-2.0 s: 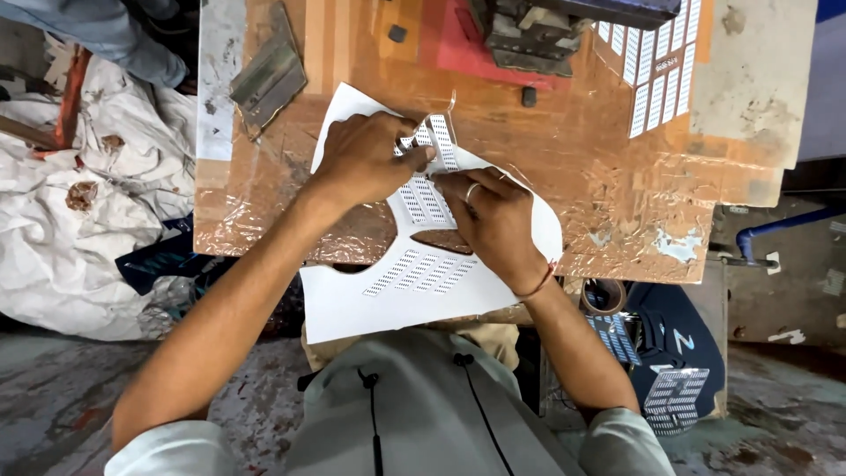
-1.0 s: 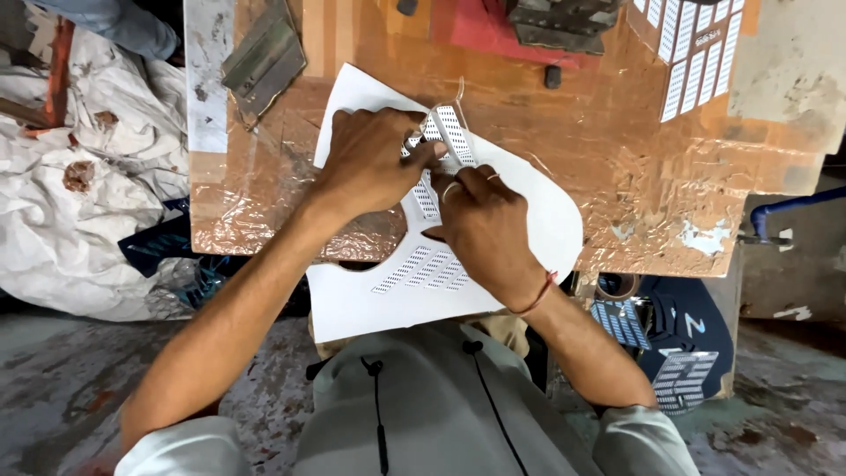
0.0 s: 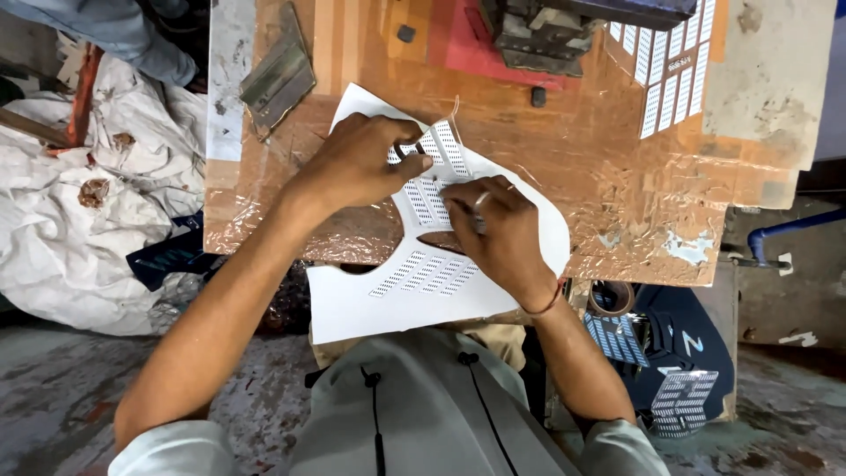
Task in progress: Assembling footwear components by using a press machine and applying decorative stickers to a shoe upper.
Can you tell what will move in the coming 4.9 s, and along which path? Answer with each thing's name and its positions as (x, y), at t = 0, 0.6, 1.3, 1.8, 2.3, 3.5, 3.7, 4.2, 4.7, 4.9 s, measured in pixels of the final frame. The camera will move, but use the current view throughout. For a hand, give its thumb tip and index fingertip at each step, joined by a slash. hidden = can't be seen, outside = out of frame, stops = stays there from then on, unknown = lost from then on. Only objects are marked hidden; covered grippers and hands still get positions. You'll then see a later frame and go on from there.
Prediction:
small grey metal blade: (477, 221) hidden hidden hidden (511, 222) hidden hidden hidden hidden hidden
left hand: (428, 161)/(418, 133) (423, 166)/(421, 150) (431, 174)/(426, 146) (439, 170)/(420, 147) (436, 167)/(423, 141) (436, 162)/(417, 152) (437, 165)/(416, 167) (436, 161)/(424, 146) (439, 160)/(420, 165) (440, 163)/(416, 170)
right hand: (452, 205)/(451, 194) (432, 231)/(443, 204) (429, 238)/(438, 186) (461, 218)/(458, 208) (477, 207)/(477, 188) (452, 191)/(441, 177) (457, 199)/(434, 181) (462, 193)/(450, 182) (456, 191)/(448, 182) (455, 193)/(445, 181)

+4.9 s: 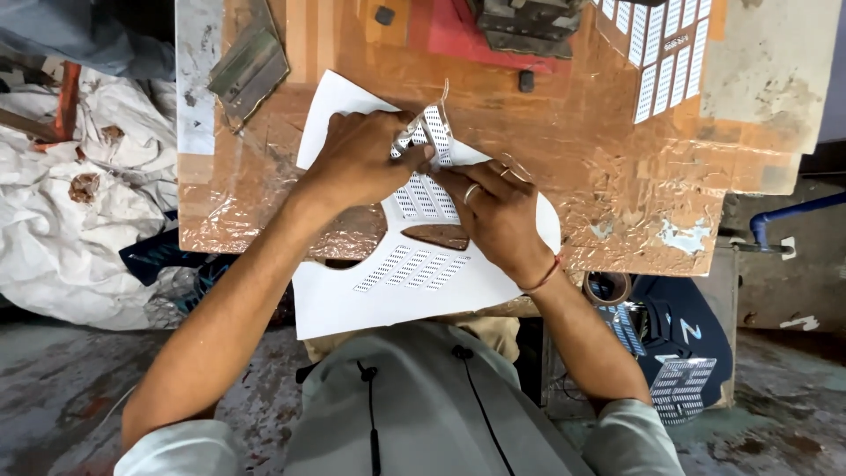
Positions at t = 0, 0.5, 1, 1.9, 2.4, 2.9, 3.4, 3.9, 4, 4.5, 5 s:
left hand: (431, 154)/(407, 163) (433, 159)/(425, 146) (439, 165)/(431, 144) (442, 156)/(427, 142) (441, 148)/(423, 118) (446, 155)/(429, 113) (456, 162)/(442, 115) (452, 160)/(436, 123) (450, 156)/(437, 122) (445, 145)/(428, 114) (445, 145)/(427, 117)
right hand: (447, 186)/(437, 174) (461, 194)/(443, 175) (462, 182)/(454, 171) (464, 184)/(459, 177) (449, 184)/(449, 174) (447, 184)/(448, 174) (432, 213)/(448, 190) (468, 184)/(469, 171) (468, 183)/(469, 170) (465, 177)/(456, 168) (464, 181)/(456, 168)

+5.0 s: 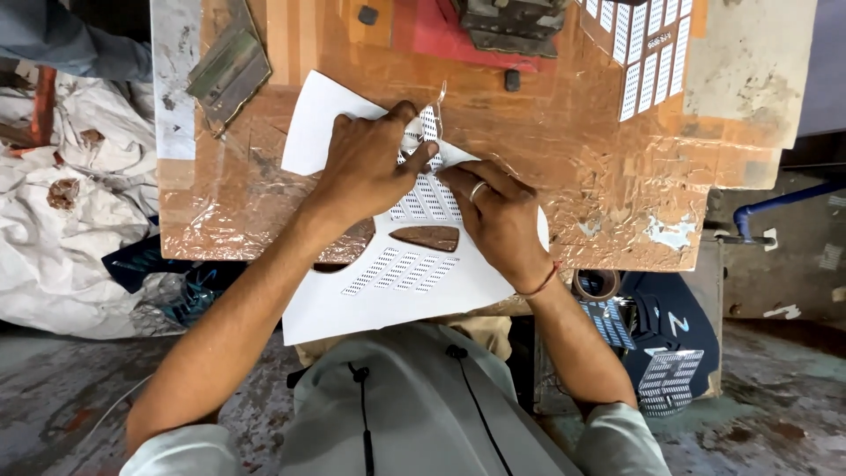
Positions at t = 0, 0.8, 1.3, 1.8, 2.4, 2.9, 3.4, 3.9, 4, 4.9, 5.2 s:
white shoe upper: (404, 237) (412, 232) (416, 234) (421, 234) (422, 226) (422, 232) stops
clear sticker sheet with white patterned strips: (424, 164) (432, 162) (437, 165) (434, 169) (442, 172) (433, 197) (425, 214) (411, 214) (407, 214) (392, 214) (390, 214)
small grey metal blade: hidden hidden hidden hidden (518, 172) hidden hidden hidden hidden (501, 154) (501, 154)
left hand: (433, 149)/(414, 121) (442, 147)/(428, 115) (448, 150)/(430, 122) (451, 164)/(433, 122) (453, 171)/(427, 140) (463, 193)/(427, 173) (432, 171)/(438, 152) (435, 170)/(436, 160) (432, 170)/(433, 159) (434, 154)/(436, 137) (416, 170)/(436, 146)
right hand: (453, 187)/(444, 174) (457, 179)/(457, 173) (457, 177)/(460, 171) (455, 174)/(470, 182) (484, 183)/(497, 153) (456, 196)/(479, 201) (456, 201)/(454, 192) (454, 196)/(451, 185) (455, 196)/(452, 185) (456, 219)/(446, 204) (451, 216)/(441, 195)

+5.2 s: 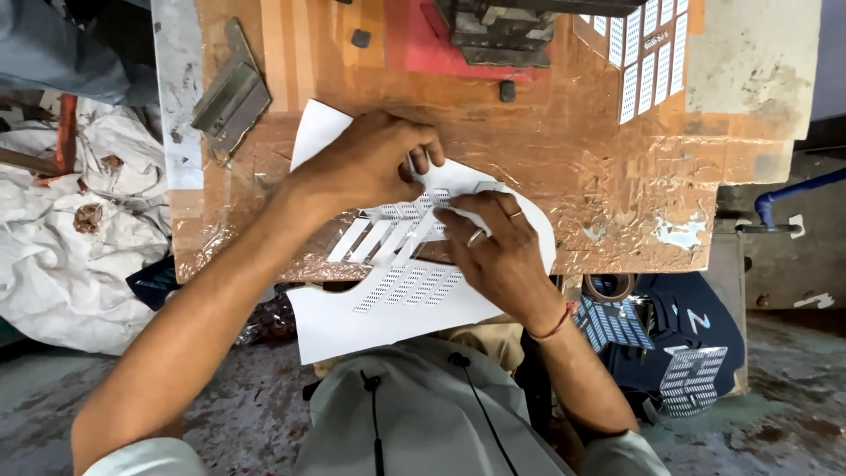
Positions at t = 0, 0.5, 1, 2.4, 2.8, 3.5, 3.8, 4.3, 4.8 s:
white shoe upper: (418, 251) (422, 246) (434, 246) (447, 239) (449, 246) (438, 248) (452, 248) (299, 250) (287, 220)
clear sticker sheet with white patterned strips: (391, 235) (392, 262) (445, 266) (468, 253) (474, 263) (746, 374) (756, 189) (709, 197) (747, 205)
left hand: (415, 190)/(433, 165) (422, 191)/(437, 166) (444, 203)/(446, 165) (437, 194)/(452, 185) (451, 214)/(449, 201) (437, 190)/(438, 181) (435, 236)/(417, 139) (236, 275)/(234, 260) (234, 258)/(220, 230)
right hand: (452, 234)/(440, 214) (451, 262)/(428, 250) (472, 270)/(461, 261) (479, 292)/(466, 272) (487, 302)/(474, 285) (712, 415)/(702, 383) (735, 220)/(754, 197) (622, 234)/(642, 213) (518, 243)/(519, 227)

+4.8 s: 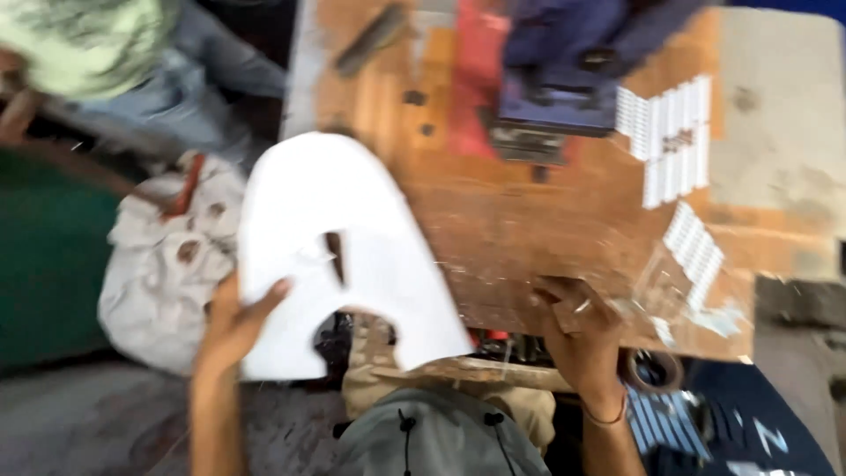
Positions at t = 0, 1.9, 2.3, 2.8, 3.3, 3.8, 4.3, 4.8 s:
white shoe upper: (336, 262) (183, 301) (165, 301) (154, 252) (66, 158) (125, 14) stops
left hand: (287, 289)/(280, 266) (196, 327)/(218, 312) (184, 314)/(205, 293) (171, 269)/(172, 251) (144, 260)/(165, 238) (161, 233)/(178, 209) (230, 216)/(250, 194) (225, 249)/(242, 223)

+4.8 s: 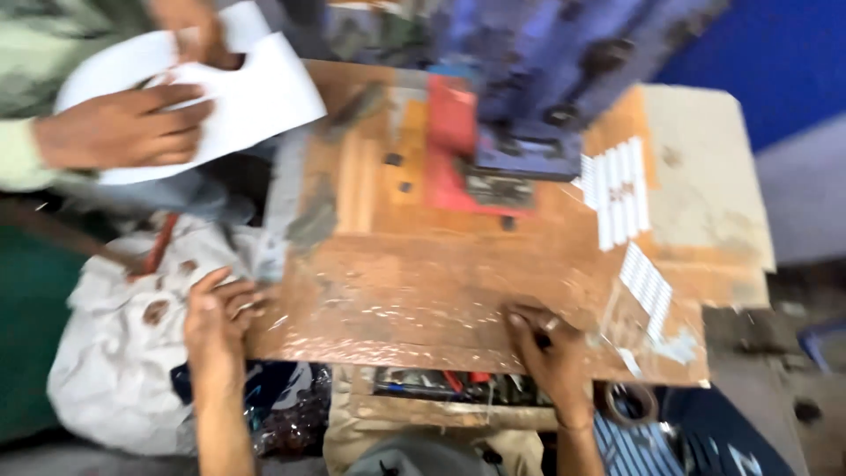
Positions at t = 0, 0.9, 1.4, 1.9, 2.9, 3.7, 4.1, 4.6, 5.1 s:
white shoe upper: (205, 95) (205, 95) (205, 95) (205, 95) (302, 140) (346, 214) (347, 227) (365, 241) (358, 231)
left hand: (211, 295)/(227, 271) (255, 244)/(276, 221) (259, 202)/(279, 181) (253, 209)/(273, 188) (324, 182)/(312, 166) (396, 275)/(367, 213) (394, 291)/(379, 230) (407, 307)/(400, 238) (405, 305)/(401, 254)
right hand: (517, 318)/(516, 309) (530, 305)/(531, 294) (537, 305)/(537, 295) (540, 303)/(541, 294) (532, 303)/(531, 294) (541, 302)/(542, 291) stops

